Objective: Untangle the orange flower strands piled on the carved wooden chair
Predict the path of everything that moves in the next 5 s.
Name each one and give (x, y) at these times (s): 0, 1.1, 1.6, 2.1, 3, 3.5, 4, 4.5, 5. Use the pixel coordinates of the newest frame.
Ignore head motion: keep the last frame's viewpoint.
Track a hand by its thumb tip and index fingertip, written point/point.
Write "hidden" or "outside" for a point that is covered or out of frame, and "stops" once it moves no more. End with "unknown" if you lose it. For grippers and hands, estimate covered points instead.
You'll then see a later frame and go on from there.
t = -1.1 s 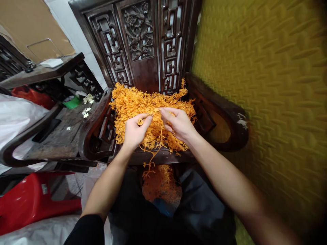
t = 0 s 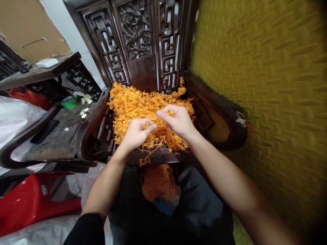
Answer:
branched orange flower strand: (155, 138) (151, 147) (139, 118) (141, 134) (138, 133) (143, 128) (149, 127) (145, 127) (146, 127)
handful of orange florets: hidden hidden hidden hidden hidden (193, 116) (171, 116) (180, 120) (169, 125)
left hand: (159, 128)/(156, 132) (151, 134)/(149, 139) (116, 102)/(123, 108) (133, 103)/(138, 110) (135, 107)/(142, 109) (145, 119)/(148, 131) (146, 123)/(147, 135) (147, 121)/(151, 122) (145, 119)/(143, 135)
right hand: (162, 106)/(167, 112) (150, 125)/(152, 129) (178, 101)/(180, 99) (142, 139)/(140, 136) (139, 129)/(138, 129) (183, 103)/(172, 104) (165, 105)/(169, 112) (172, 108)/(180, 112) (159, 111)/(158, 114)

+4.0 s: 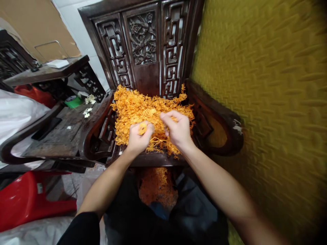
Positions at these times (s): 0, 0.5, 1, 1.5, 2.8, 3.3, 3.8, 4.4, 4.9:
branched orange flower strand: (152, 129) (148, 129) (148, 129) (113, 126) (156, 144) (152, 148) (151, 151) (141, 147) (139, 145)
handful of orange florets: (174, 120) (182, 124) (171, 128) (189, 109) (173, 123) (181, 123) (167, 132) (179, 125) (157, 133)
left hand: (150, 125)/(150, 137) (151, 123)/(155, 124) (149, 121)/(146, 136) (131, 124)/(139, 141) (160, 141)/(154, 155) (159, 145)/(151, 158) (156, 149)/(149, 156) (153, 137)/(146, 149) (151, 138)/(145, 142)
right hand: (168, 109)/(171, 116) (175, 113)/(182, 116) (163, 115)/(161, 118) (188, 98)/(192, 111) (157, 122)/(161, 125) (174, 113)/(171, 109) (152, 139)/(154, 140) (172, 115)/(177, 118) (145, 140)/(147, 129)

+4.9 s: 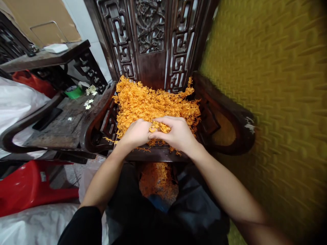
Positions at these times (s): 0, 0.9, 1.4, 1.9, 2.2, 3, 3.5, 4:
branched orange flower strand: (143, 140) (140, 136) (175, 189) (162, 193) (162, 193) (162, 193) hidden hidden
handful of orange florets: (162, 127) (181, 122) (198, 114) hidden hidden hidden (77, 174) hidden
left hand: (154, 132)/(148, 137) (147, 110)/(151, 120) (168, 192)/(174, 172) (179, 131)/(174, 112) (170, 125)/(169, 119) (140, 121)/(133, 131) (74, 164)/(80, 174) (62, 178)/(77, 172)
right hand: (149, 135)/(151, 123) (178, 106)/(176, 113) (199, 97)/(187, 100) (168, 115)/(152, 116) (175, 107)/(157, 120) (174, 124)/(150, 130) (169, 122)/(146, 134) (168, 121)/(147, 131)

